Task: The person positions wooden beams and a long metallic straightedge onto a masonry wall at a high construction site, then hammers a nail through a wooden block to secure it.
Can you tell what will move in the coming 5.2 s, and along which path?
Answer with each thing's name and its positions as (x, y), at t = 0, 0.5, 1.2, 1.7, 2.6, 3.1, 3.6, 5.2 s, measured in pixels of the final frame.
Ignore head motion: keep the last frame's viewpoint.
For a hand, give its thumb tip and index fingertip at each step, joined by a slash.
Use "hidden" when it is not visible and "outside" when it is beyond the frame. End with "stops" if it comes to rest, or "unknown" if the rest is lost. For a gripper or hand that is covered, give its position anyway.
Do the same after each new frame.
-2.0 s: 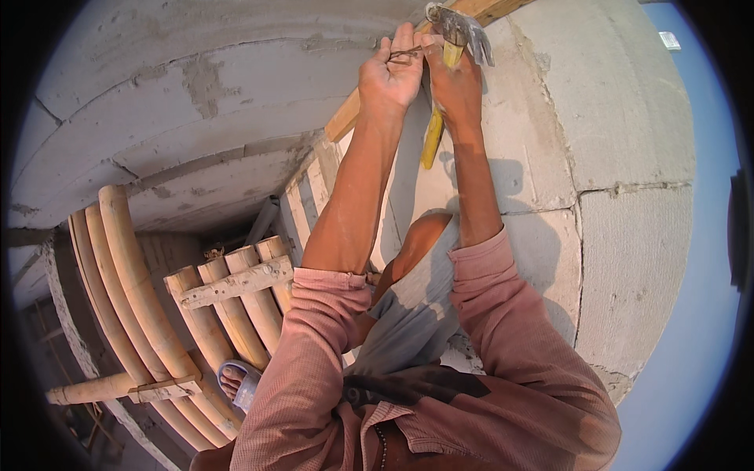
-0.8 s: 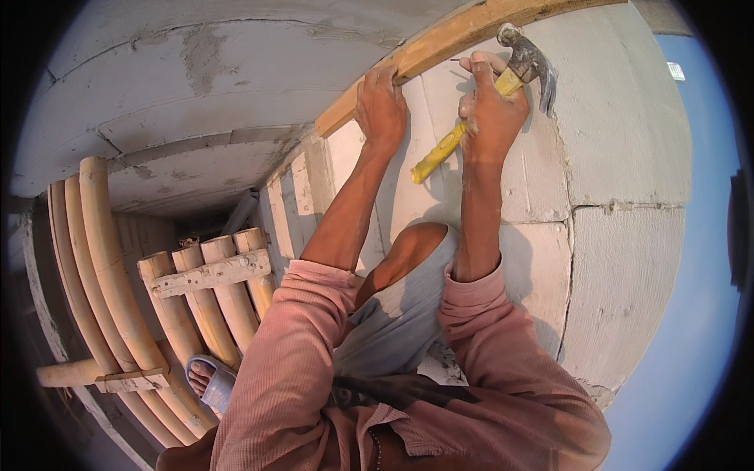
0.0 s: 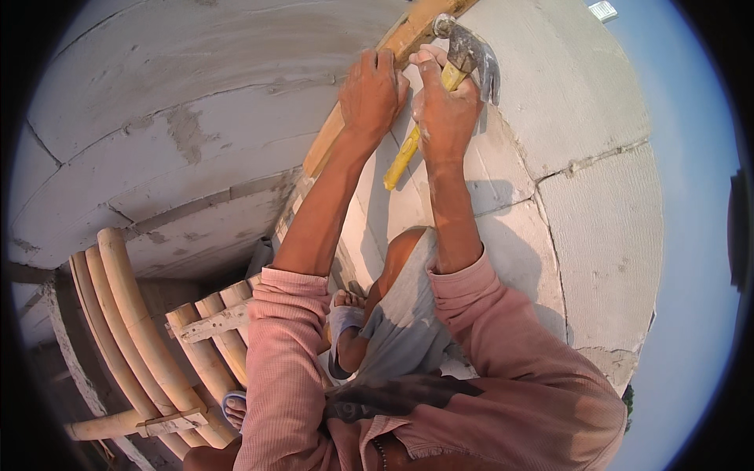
claw hammer with yellow handle: (450, 78) (425, 40) (393, 2) (391, 9) (602, 4) (602, 1) (611, 7) hidden
left hand: (398, 73)/(388, 61) (416, 42)/(408, 28) (429, 38)/(410, 27) (431, 37)/(403, 29) (427, 38)/(399, 32) (427, 39)/(401, 30) (429, 37)/(403, 31) (375, 47)/(380, 33)
right hand: (426, 52)/(423, 51) outside (416, 17)/(428, 7) (401, 21)/(410, 3) (452, 3)/outside (454, 6)/outside (451, 2)/outside outside

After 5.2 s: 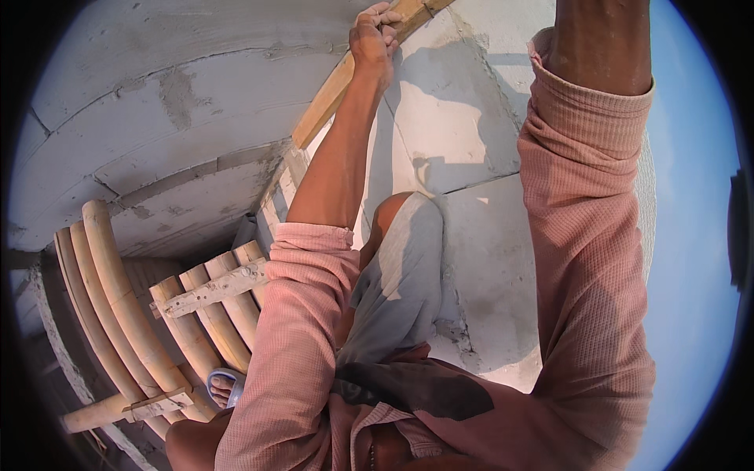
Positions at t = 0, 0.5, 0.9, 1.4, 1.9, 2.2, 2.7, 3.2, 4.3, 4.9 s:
claw hammer with yellow handle: hidden (447, 15) (444, 28) (440, 27) (418, 86) (419, 79) (416, 78) (413, 75) (406, 62) (419, 78)
small bunch of nails: hidden (384, 11) (401, 0) hidden hidden hidden hidden hidden hidden hidden
left hand: (381, 17)/(386, 4) (379, 2)/outside outside (408, 1)/(412, 8) outside/(409, 2) outside/(403, 3) (400, 1)/(398, 14) (399, 0)/(397, 17) (400, 2)/(399, 23) (401, 2)/(396, 15)
right hand: outside outside (419, 15)/(414, 12) (421, 10)/(419, 16) (408, 85)/(399, 81) (406, 73)/(401, 71) (404, 65)/(398, 67) (397, 60)/(396, 64) (391, 51)/(393, 58) (403, 67)/(400, 74)

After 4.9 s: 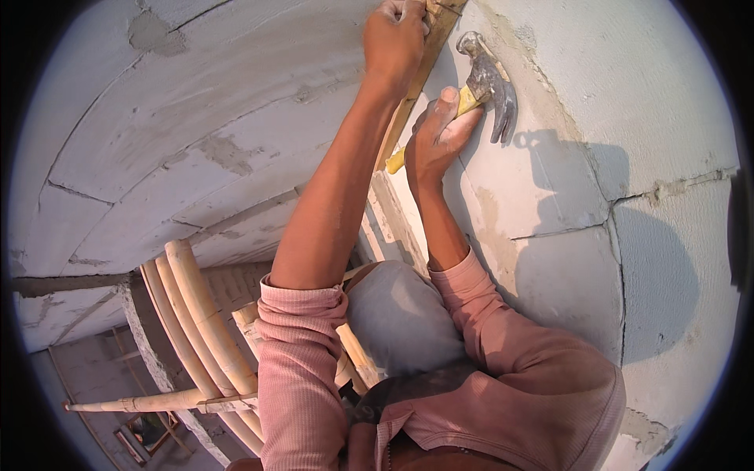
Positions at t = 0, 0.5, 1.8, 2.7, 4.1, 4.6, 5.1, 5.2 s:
claw hammer with yellow handle: (467, 99) (448, 119) hidden (682, 260) (681, 251) (682, 234) (683, 240) (690, 231)
left hand: (418, 11)/(421, 26) (310, 101)/(309, 118) outside outside unknown
right hand: (442, 92)/(445, 96) (373, 113)/(387, 101) unknown

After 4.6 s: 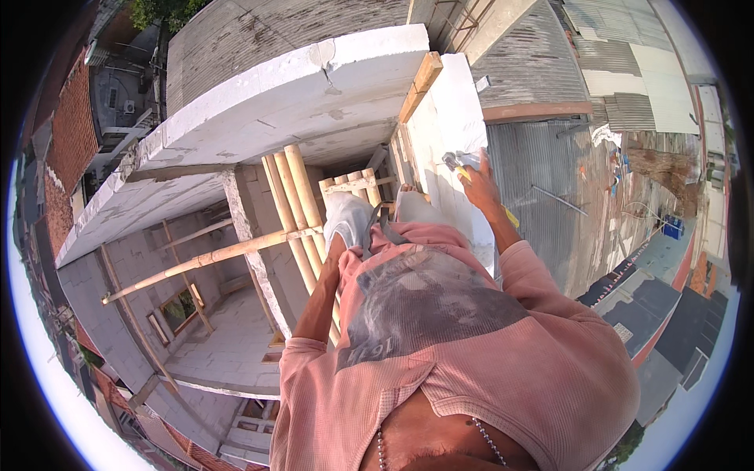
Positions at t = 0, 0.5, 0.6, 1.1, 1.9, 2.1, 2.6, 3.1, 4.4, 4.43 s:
claw hammer with yellow handle: (465, 173) (465, 175) (470, 174) (464, 175) (426, 184) (393, 190) (385, 155) (408, 161) (404, 139) (403, 139)
single metal nail: hidden hidden hidden hidden hidden (334, 196) (352, 148) hidden hidden hidden
left hand: (354, 237)/(351, 238) (354, 240)/(348, 238) (357, 241)/(350, 237) (331, 327)/(332, 316) (306, 227)/(304, 226) (332, 186)/(331, 187) (355, 150)/(353, 148) (387, 126)/(389, 128) (398, 110)/(399, 111) (397, 109)/(398, 110)
right hand: (459, 177)/(464, 169) (459, 180)/(464, 170) (460, 179)/(465, 168) (461, 178)/(466, 169) (417, 182)/(425, 186) (387, 190)/(394, 198) (382, 156)/(390, 164) (399, 156)/(400, 163) (399, 135)/(399, 133) (399, 134)/(399, 132)

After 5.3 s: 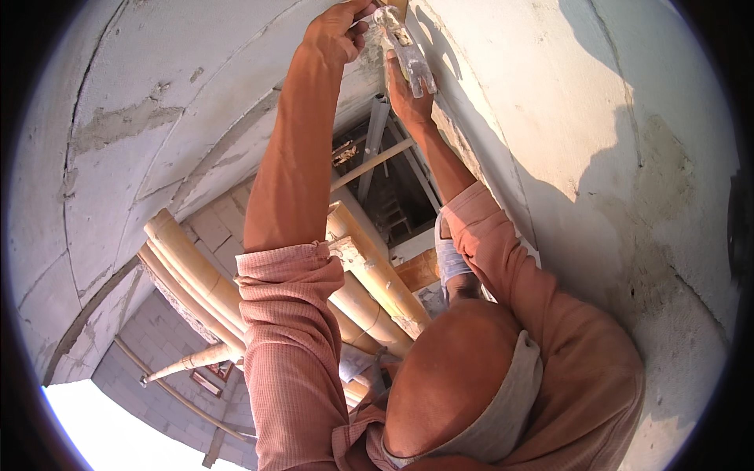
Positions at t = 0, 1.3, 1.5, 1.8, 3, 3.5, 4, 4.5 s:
claw hammer with yellow handle: (406, 61) (406, 68) (436, 45) (406, 45) (406, 45) (413, 39) (402, 51) (445, 87)
left hand: outside/(364, 4) (357, 2)/(366, 3) outside outside outside outside outside (367, 16)/(376, 22)
right hand: (387, 64)/(389, 56) (388, 69)/(388, 61) (398, 62)/(401, 59) (398, 59)/(406, 62) (395, 60)/(402, 57) (396, 58)/(400, 47) (383, 63)/(386, 53) (418, 83)/(421, 83)

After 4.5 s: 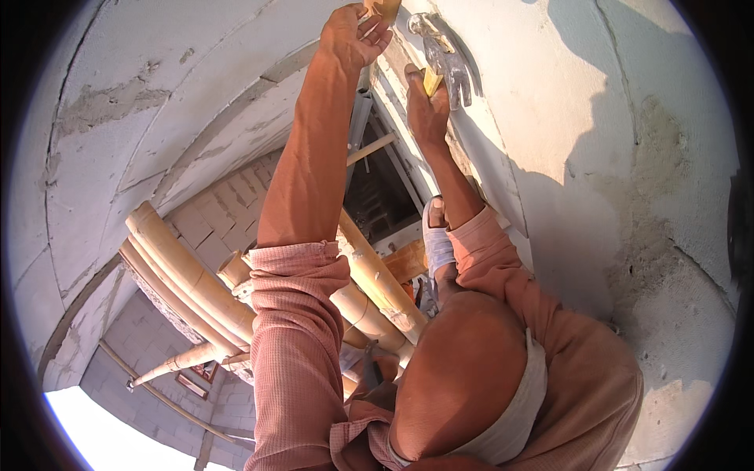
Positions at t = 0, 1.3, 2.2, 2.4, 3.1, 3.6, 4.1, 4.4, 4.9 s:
claw hammer with yellow handle: (434, 78) (282, 280) hidden hidden hidden hidden hidden hidden hidden
right hand: (407, 73)/(409, 74) (258, 322)/(302, 249) unknown

